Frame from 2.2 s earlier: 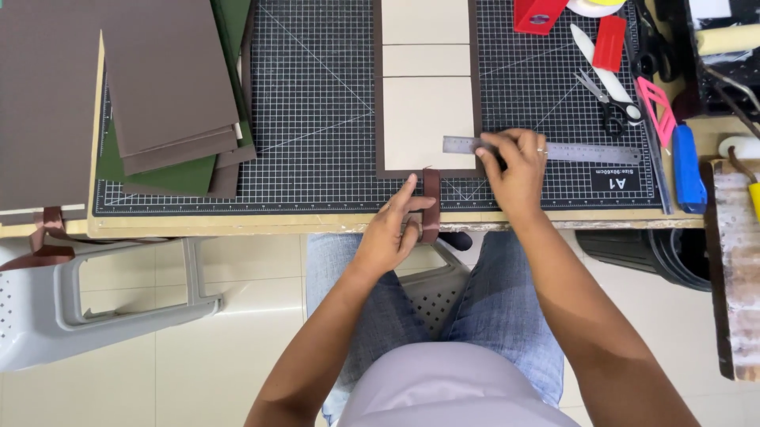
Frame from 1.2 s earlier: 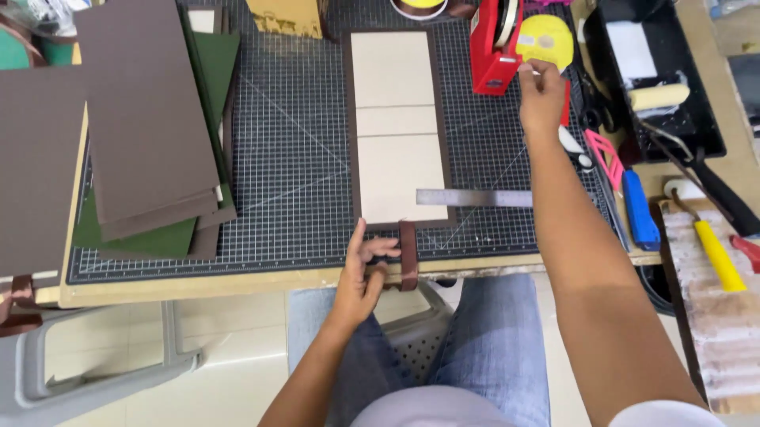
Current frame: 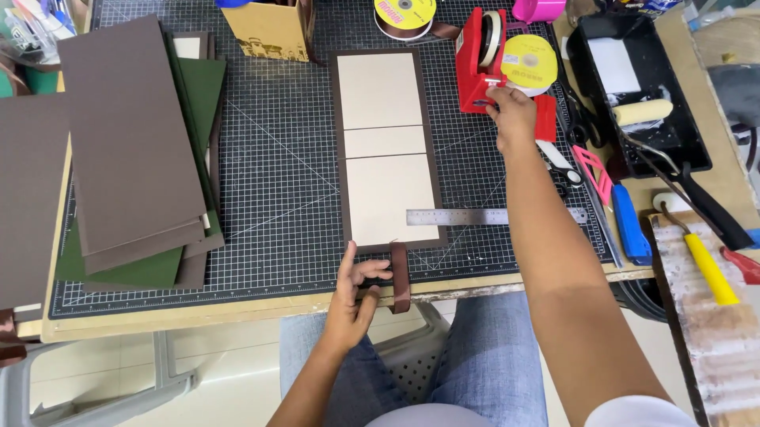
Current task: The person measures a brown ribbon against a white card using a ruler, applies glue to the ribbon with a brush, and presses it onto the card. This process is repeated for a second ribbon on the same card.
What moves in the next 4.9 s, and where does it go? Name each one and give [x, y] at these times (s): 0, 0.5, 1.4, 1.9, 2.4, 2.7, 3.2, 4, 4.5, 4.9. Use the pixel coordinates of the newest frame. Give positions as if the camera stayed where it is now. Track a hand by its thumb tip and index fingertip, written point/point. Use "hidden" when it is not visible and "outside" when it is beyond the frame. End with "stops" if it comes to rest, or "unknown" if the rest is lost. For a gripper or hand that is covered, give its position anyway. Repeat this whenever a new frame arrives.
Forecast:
small piece of tape: [495, 83] [479, 118] [415, 231] [401, 248] [399, 243] [399, 243] [400, 243] [402, 244] [398, 243] hidden
left hand: [372, 288]/[349, 244] [377, 277]/[352, 227] [391, 258]/[355, 193] [388, 252]/[346, 198] [386, 248]/[351, 201] [387, 247]/[351, 201] [390, 249]/[354, 201] [386, 245]/[341, 203] [379, 240]/[339, 202] [372, 239]/[337, 204]
right hand: [489, 86]/[495, 87] [499, 104]/[477, 119] [421, 227]/[421, 225] [414, 247]/[411, 245] [410, 241]/[412, 239] [410, 241]/[412, 239] [410, 241]/[413, 239] [417, 238]/[424, 223] [407, 239]/[424, 224] [398, 244]/[418, 227]

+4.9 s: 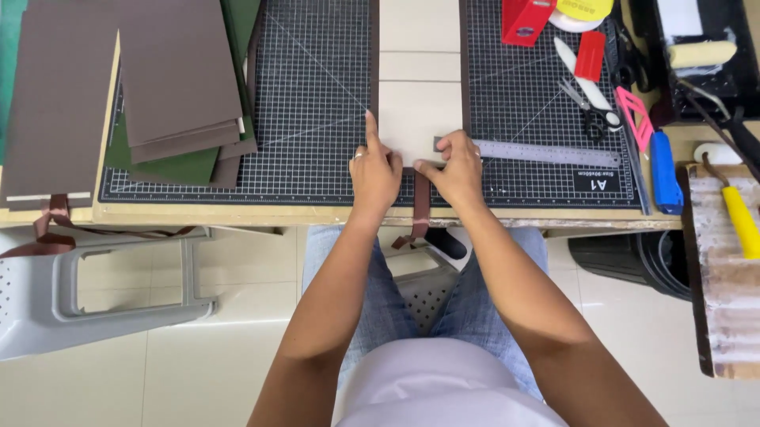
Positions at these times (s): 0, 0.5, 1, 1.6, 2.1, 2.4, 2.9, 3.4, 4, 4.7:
white card with brown border: [419, 71] [419, 71] [419, 71] [413, 66] [399, 90] [412, 185] [470, 56] [414, 85] [422, 43] [420, 86]
steel ruler: [527, 152] [529, 155] [561, 120] [567, 120] stops
brown satin ribbon: [420, 206] [420, 206] [420, 206] [416, 205] [363, 212] [316, 262] [333, 38] [331, 9] [347, 36] [351, 47]
left hand: [397, 159]/[366, 119] [389, 163]/[364, 122] [359, 172]/[339, 134] [361, 146]/[329, 125] [329, 139]/[260, 110] [305, 164]/[240, 108] [142, 172]/[29, 110] [386, 209]/[340, 147] [388, 194]/[339, 139] [398, 201]/[365, 142]
right hand: [422, 166]/[443, 150] [476, 147]/[487, 134] [553, 120]/[568, 114] [455, 137]/[468, 133] [438, 131]/[458, 91] [380, 155]/[364, 129] outside [463, 35]/[460, 38] outside [477, 34]/[476, 40]

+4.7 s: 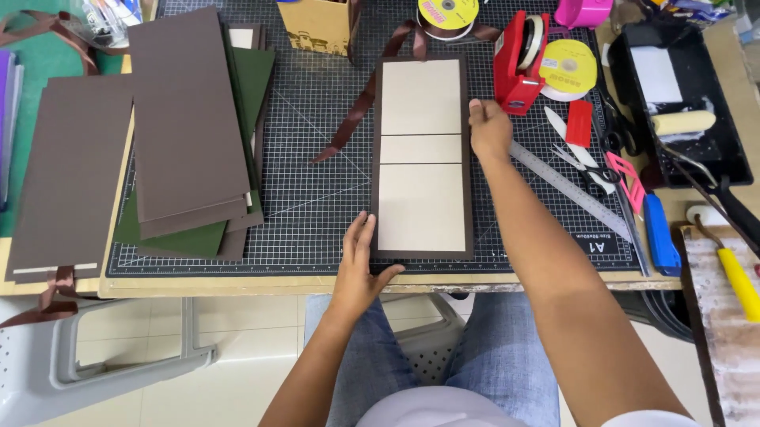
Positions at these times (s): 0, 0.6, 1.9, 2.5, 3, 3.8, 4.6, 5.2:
steel ruler: [565, 186] [553, 187] [554, 255] [562, 257] [529, 247] stops
left hand: [404, 267]/[372, 213] [409, 255]/[382, 205] [411, 256]/[383, 210] [410, 255]/[379, 215] [405, 252]/[389, 218] [430, 258]/[437, 222] stops
right hand: [474, 102]/[473, 106] [545, 191]/[554, 173] [572, 292]/[564, 257] [610, 290]/[597, 262] [553, 245]/[531, 233] [549, 240]/[539, 228] [536, 241]/[537, 228] [535, 241]/[535, 229]

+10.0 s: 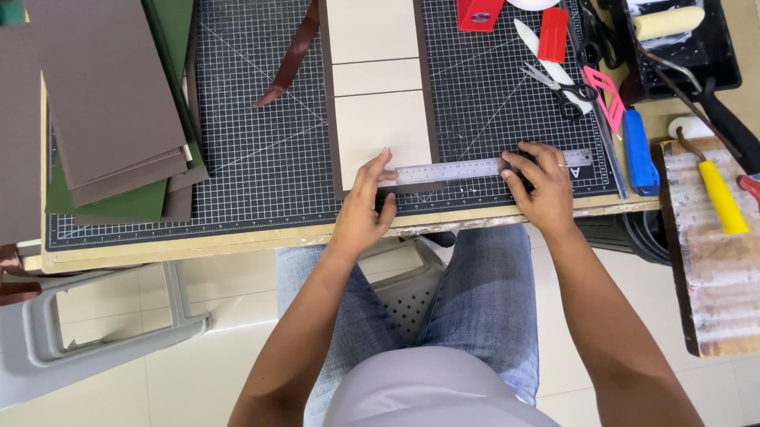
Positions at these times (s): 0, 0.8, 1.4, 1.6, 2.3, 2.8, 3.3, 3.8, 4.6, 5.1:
left hand: [389, 198]/[386, 151] [390, 199]/[388, 151] [390, 197]/[387, 150] [391, 198]/[387, 150] [389, 197]/[385, 149] [387, 195]/[384, 151] [385, 193]/[378, 151] [273, 163]/[215, 127] [260, 162]/[218, 127] [261, 162]/[215, 124]
right hand: [505, 171]/[503, 156] [505, 171]/[503, 156] [505, 170]/[503, 155] [504, 171]/[503, 154] [508, 168]/[510, 149] [510, 168]/[514, 147] [515, 167]/[521, 146] [514, 94]/[521, 76] outside outside

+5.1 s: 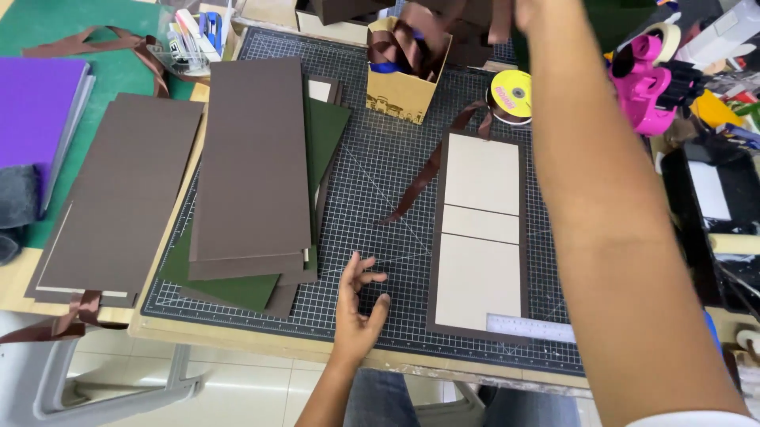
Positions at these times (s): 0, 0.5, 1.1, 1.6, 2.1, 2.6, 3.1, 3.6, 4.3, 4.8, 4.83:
brown satin ribbon: [457, 18] [657, 121] [601, 330] [653, 359] [667, 365] outside outside outside outside outside [585, 426]
left hand: [384, 294]/[355, 253] [430, 299]/[393, 240] [484, 297]/[417, 243] [530, 335]/[482, 275] [544, 343]/[501, 287] outside/[638, 350] outside/[582, 343] outside/[626, 377] outside/[638, 409] [600, 413]/[609, 394] [595, 409]/[606, 394]
right hand: outside [708, 69]/[671, 27] [734, 368]/[724, 356] outside outside outside outside/[622, 422] [611, 422]/[607, 418] outside outside outside

